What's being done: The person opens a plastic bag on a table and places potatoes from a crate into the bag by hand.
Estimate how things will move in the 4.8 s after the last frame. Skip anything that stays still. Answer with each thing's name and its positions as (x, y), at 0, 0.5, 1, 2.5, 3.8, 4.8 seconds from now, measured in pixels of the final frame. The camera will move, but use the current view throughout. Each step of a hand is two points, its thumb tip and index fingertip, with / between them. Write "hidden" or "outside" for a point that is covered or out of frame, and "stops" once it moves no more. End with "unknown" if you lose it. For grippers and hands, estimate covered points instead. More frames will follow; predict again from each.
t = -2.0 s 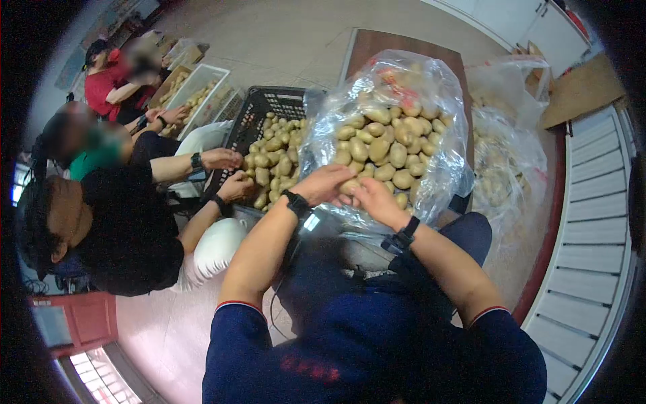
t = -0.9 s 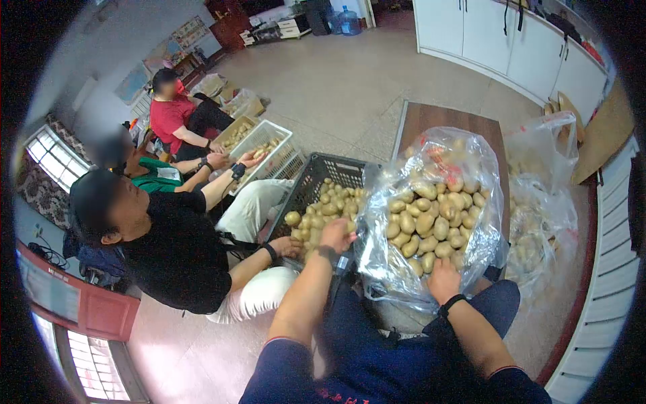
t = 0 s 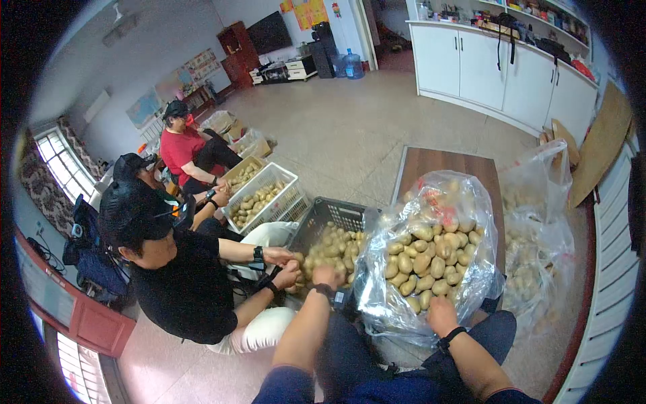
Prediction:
yellow potato: hidden (431, 297) (401, 286) (339, 268) hidden hidden
yellow potato: hidden hidden hidden (422, 300) (396, 291) (365, 270)
left hand: (340, 272)/(330, 273) (379, 264)/(380, 265) (401, 280)/(401, 284) (345, 274)/(336, 268) (396, 276)/(399, 277) (363, 260)/(366, 259)
right hand: (431, 311)/(434, 303) (429, 298)/(434, 290) (401, 287)/(400, 279) (425, 308)/(425, 297) (402, 283)/(396, 290) (417, 313)/(417, 304)

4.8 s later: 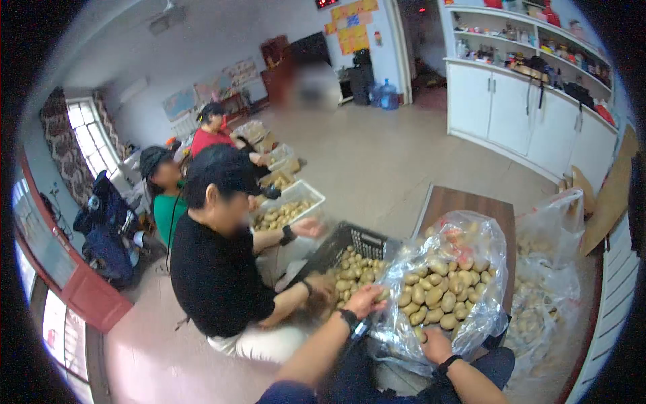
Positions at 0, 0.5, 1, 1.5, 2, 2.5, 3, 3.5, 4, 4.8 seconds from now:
yellow potato: (382, 295) (369, 288) hidden hidden hidden hidden hidden hidden hidden hidden
yellow potato: (420, 334) (419, 335) (417, 334) (422, 334) (431, 324) (426, 318) (419, 315) (403, 309) (396, 303) (365, 292)
left hand: (381, 286)/(383, 285) (365, 281)/(366, 281) (350, 286)/(352, 285) (354, 286)/(350, 288) (352, 289)/(348, 291) (353, 296)/(341, 296) (360, 282)/(361, 283) (400, 292)/(403, 298) (397, 293)/(398, 295) (363, 283)/(365, 283)
right hand: (423, 342)/(424, 334) (422, 340)/(419, 325) (423, 338)/(417, 324) (427, 338)/(424, 327) (432, 325)/(433, 312) (426, 313)/(424, 316) (424, 306)/(419, 313) (410, 299)/(402, 308) (423, 316)/(421, 315) (441, 343)/(442, 341)

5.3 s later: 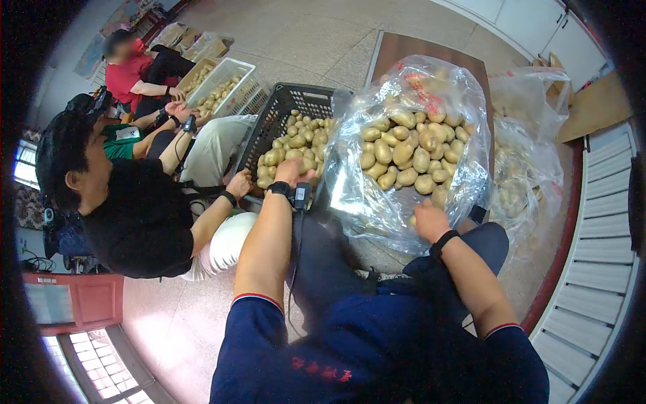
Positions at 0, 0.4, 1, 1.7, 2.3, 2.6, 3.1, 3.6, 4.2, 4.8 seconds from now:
yellow potato: (413, 220) (411, 208) (395, 191) (366, 177) (350, 163) (332, 158) (306, 161) hidden hidden hidden
large brownish potato: hidden hidden hidden hidden hidden hidden (426, 200) (415, 196) (376, 179) (355, 166)
left hand: (305, 157)/(306, 159) (303, 166)/(299, 165) (342, 148)/(342, 150) (367, 167)/(368, 164) (349, 153)/(351, 152) (328, 148)/(331, 147) (307, 148)/(307, 156) (311, 165)/(300, 167) (347, 153)/(349, 157) (351, 152)/(356, 155)
right hand: (420, 215)/(420, 211) (413, 211)/(417, 198) (395, 190)/(395, 188) (393, 184)/(393, 173) (439, 197)/(447, 183) (432, 202)/(441, 189) (422, 201)/(431, 186) (420, 194)/(423, 184) (388, 171)/(380, 170) (396, 172)/(392, 167)

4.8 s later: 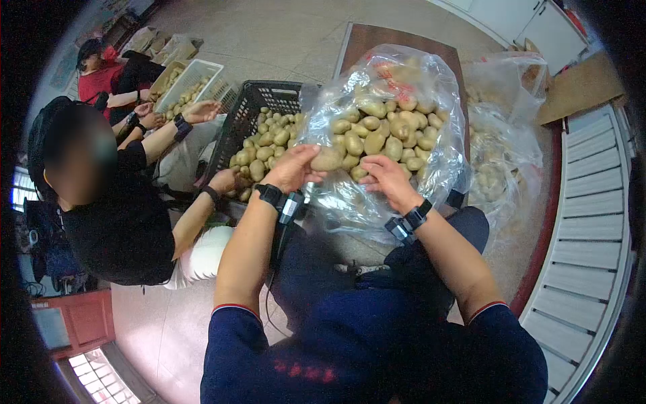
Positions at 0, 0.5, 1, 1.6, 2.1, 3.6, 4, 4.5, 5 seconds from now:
large brownish potato: (325, 160) (288, 153) hidden hidden hidden hidden hidden hidden hidden
yellow potato: hidden hidden (357, 195) (360, 197) (370, 177) (277, 156) hidden hidden hidden
large yellow potato: hidden hidden hidden hidden hidden hidden (343, 182) (353, 189) (362, 191)
left hand: (319, 146)/(325, 148) (276, 142)/(282, 144) (269, 153)/(270, 154) (286, 145)/(287, 146) (310, 144)/(311, 147) (271, 148)/(275, 150) (268, 148)/(272, 149) (269, 150)/(271, 151) (273, 172)/(267, 166)
right hand: (368, 163)/(364, 158) (373, 200)/(371, 194) (360, 203)/(355, 185) (357, 203)/(360, 187) (364, 177)/(370, 173) (347, 182)/(335, 169) (346, 187)/(342, 169) (354, 197)/(356, 175) (360, 200)/(368, 177)

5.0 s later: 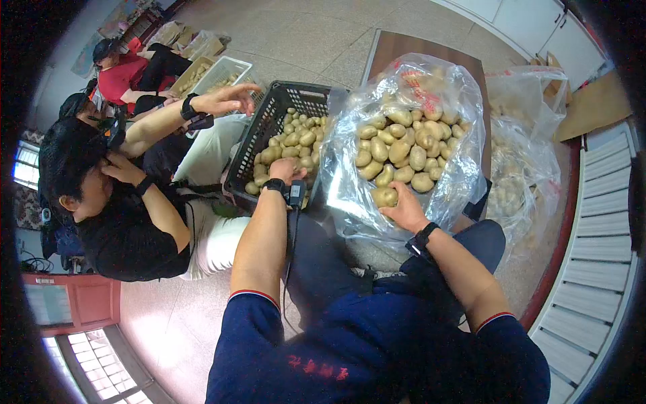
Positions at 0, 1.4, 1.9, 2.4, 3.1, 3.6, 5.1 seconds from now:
large yellow potato: (385, 197) (367, 177) (324, 151) (296, 162) hidden hidden hidden
yellow potato: hidden hidden hidden (386, 212) (384, 215) (389, 214) (403, 203)
left hand: (298, 172)/(292, 166) (363, 162)/(366, 164) (314, 137)/(322, 141) (290, 149)/(295, 154) (279, 182)/(274, 175) (287, 152)/(286, 151) (307, 147)/(305, 146)
right hand: (383, 206)/(391, 184) (384, 163)/(374, 168) (392, 199)/(392, 191) (385, 212)/(383, 200) (383, 215)/(380, 206) (388, 218)/(384, 207) (402, 204)/(402, 193)

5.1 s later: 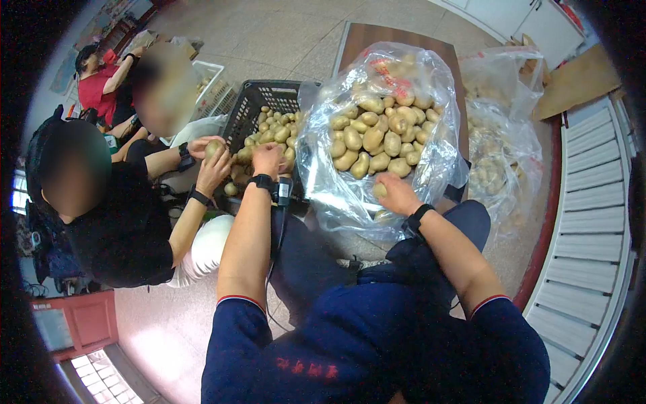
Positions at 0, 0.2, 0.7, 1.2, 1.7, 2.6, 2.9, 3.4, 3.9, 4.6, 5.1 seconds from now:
yellow potato: (381, 190) (380, 187) (343, 162) (313, 159) hidden hidden hidden hidden hidden hidden hidden
yellow potato: hidden hidden hidden hidden hidden (378, 192) (381, 195) (383, 187) (360, 174) (305, 157) (299, 156)
left hand: (280, 142)/(278, 142) (290, 141)/(292, 142) (314, 142)/(317, 147) (310, 144)/(313, 149) (274, 148)/(279, 151) (262, 176)/(269, 159) (258, 178)/(254, 176) (288, 143)/(288, 142) (318, 145)/(319, 149) (305, 139)/(307, 144) (297, 138)/(300, 142)
right hand: (380, 191)/(379, 180) (379, 191)/(377, 176) (347, 169)/(343, 151) (349, 176)/(348, 173) (382, 224)/(381, 206) (378, 188)/(379, 190) (379, 197)/(378, 187) (380, 185)/(379, 175) (362, 171)/(358, 160) (339, 196)/(348, 178) (350, 220)/(356, 202)

